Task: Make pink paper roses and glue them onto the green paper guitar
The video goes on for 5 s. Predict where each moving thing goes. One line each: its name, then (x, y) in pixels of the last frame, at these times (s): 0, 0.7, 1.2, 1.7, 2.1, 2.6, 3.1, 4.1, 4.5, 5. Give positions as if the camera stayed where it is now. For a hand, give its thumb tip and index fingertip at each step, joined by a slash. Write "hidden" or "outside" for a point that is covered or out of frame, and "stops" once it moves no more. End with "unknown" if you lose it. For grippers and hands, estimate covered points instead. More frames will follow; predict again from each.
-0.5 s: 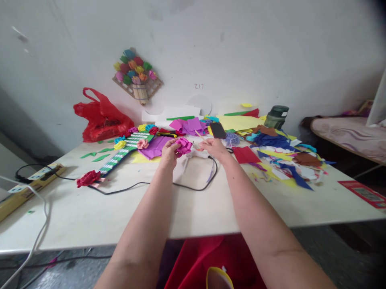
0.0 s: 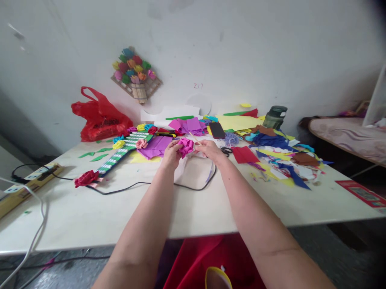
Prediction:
thin wooden stick: (192, 138) (196, 135) (197, 134) (197, 133) (197, 135) (196, 139) (195, 135) (196, 146) stops
left hand: (184, 145)/(181, 142) (188, 148)/(185, 141) (193, 153)/(190, 145) (189, 150)/(187, 145) (191, 151)/(188, 145) (192, 152)/(188, 143) (185, 147)/(181, 138) stops
right hand: (195, 148)/(194, 147) (198, 146)/(198, 148) (198, 144)/(199, 148) (198, 144)/(199, 147) (197, 146)/(197, 148) (197, 147)/(197, 148) (201, 138)/(199, 144) (202, 147)/(205, 153) (201, 148)/(204, 154) (199, 148)/(198, 147)

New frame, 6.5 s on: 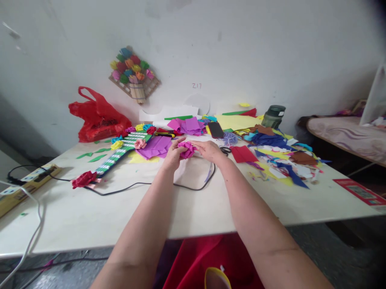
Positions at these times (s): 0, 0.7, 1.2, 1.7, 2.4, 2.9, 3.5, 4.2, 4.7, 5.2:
pink paper rose: (186, 149) (187, 149) (187, 150) (186, 151) (186, 154) (187, 155) (189, 158) stops
left hand: (187, 149)/(186, 139) (187, 149)/(186, 141) (188, 150)/(185, 142) (182, 143)/(184, 143) (184, 144)/(183, 148) (186, 145)/(182, 153) (189, 146)/(183, 156) (188, 150)/(186, 154) (187, 153)/(186, 153) (185, 151)/(185, 153)
right hand: (196, 148)/(189, 142) (196, 147)/(188, 142) (195, 145)/(190, 142) (194, 146)/(189, 145) (194, 148)/(187, 146) (192, 147)/(189, 148) (192, 151)/(190, 152) stops

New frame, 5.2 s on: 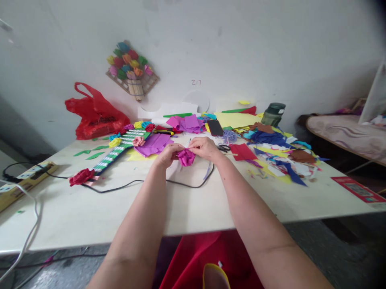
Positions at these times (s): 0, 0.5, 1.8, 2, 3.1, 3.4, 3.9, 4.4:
pink paper rose: (186, 157) (187, 157) (187, 156) (188, 155) (187, 153) (187, 153) (183, 150) (185, 147)
thin wooden stick: (189, 148) (190, 148) (192, 148) (192, 146) (197, 146) (196, 146) (196, 143) (200, 139)
left hand: (183, 149)/(183, 150) (187, 147)/(182, 153) (187, 148)/(183, 151) (185, 148)/(186, 148) (187, 152)/(186, 149) (186, 152)/(186, 149) (183, 149)/(183, 145) (184, 146)/(182, 142)
right hand: (189, 149)/(187, 152) (189, 149)/(188, 151) (193, 150)/(188, 151) (194, 148)/(189, 150) (193, 147)/(190, 148) (193, 147)/(190, 147) (198, 144)/(194, 144) (196, 139)/(200, 146)

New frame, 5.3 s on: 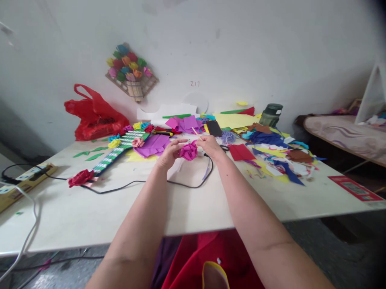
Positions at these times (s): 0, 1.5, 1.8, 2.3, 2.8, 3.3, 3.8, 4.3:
pink paper rose: (189, 151) (183, 157) (183, 154) (182, 154) (182, 157) stops
thin wooden stick: (196, 133) (191, 143) (190, 145) (190, 145) (192, 143) (191, 146) stops
left hand: (184, 146)/(187, 142) (185, 148)/(183, 149) (182, 146)/(182, 146) (182, 146)/(181, 146) (185, 147)/(184, 149) stops
right hand: (196, 143)/(201, 146) (189, 149)/(191, 150) (190, 148)/(194, 150) (188, 142)/(189, 149) (188, 144)/(190, 149) (188, 148)/(184, 147) stops

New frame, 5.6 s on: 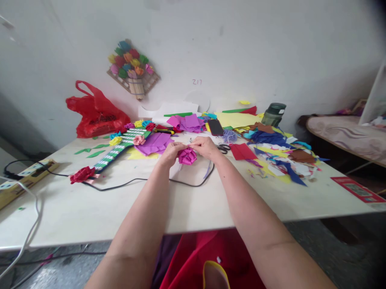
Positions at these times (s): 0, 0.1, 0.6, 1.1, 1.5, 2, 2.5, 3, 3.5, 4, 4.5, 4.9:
pink paper rose: (188, 156) (188, 156) (189, 156) (190, 156) (190, 156) (190, 154) (190, 153) (191, 155) (191, 155) (193, 151) stops
right hand: (189, 146)/(188, 149) (189, 146)/(189, 149) (190, 147)/(189, 148) (193, 148)/(188, 147) (193, 148)/(187, 146) (192, 147)/(188, 146) (193, 146)/(188, 145) (194, 149)/(189, 147) (195, 150)/(190, 149) (197, 146)/(191, 145) stops

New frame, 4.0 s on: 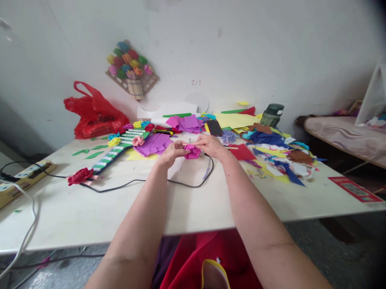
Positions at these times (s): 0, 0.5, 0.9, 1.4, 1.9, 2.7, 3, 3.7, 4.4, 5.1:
pink paper rose: (192, 152) (191, 151) (190, 150) (188, 148) (185, 147) (179, 144) (178, 143) (180, 145) stops
white hot glue gun: hidden hidden hidden (195, 152) (195, 152) (192, 149) (192, 149) (208, 136) (206, 138) (205, 138)
right hand: (196, 147)/(190, 145) (196, 145)/(190, 144) (196, 146)/(190, 144) (195, 145)/(190, 142) (203, 144)/(200, 144) (198, 153)/(196, 144) (196, 155)/(194, 147) (202, 141)/(204, 146) (200, 145)/(204, 151) (200, 147)/(204, 150)

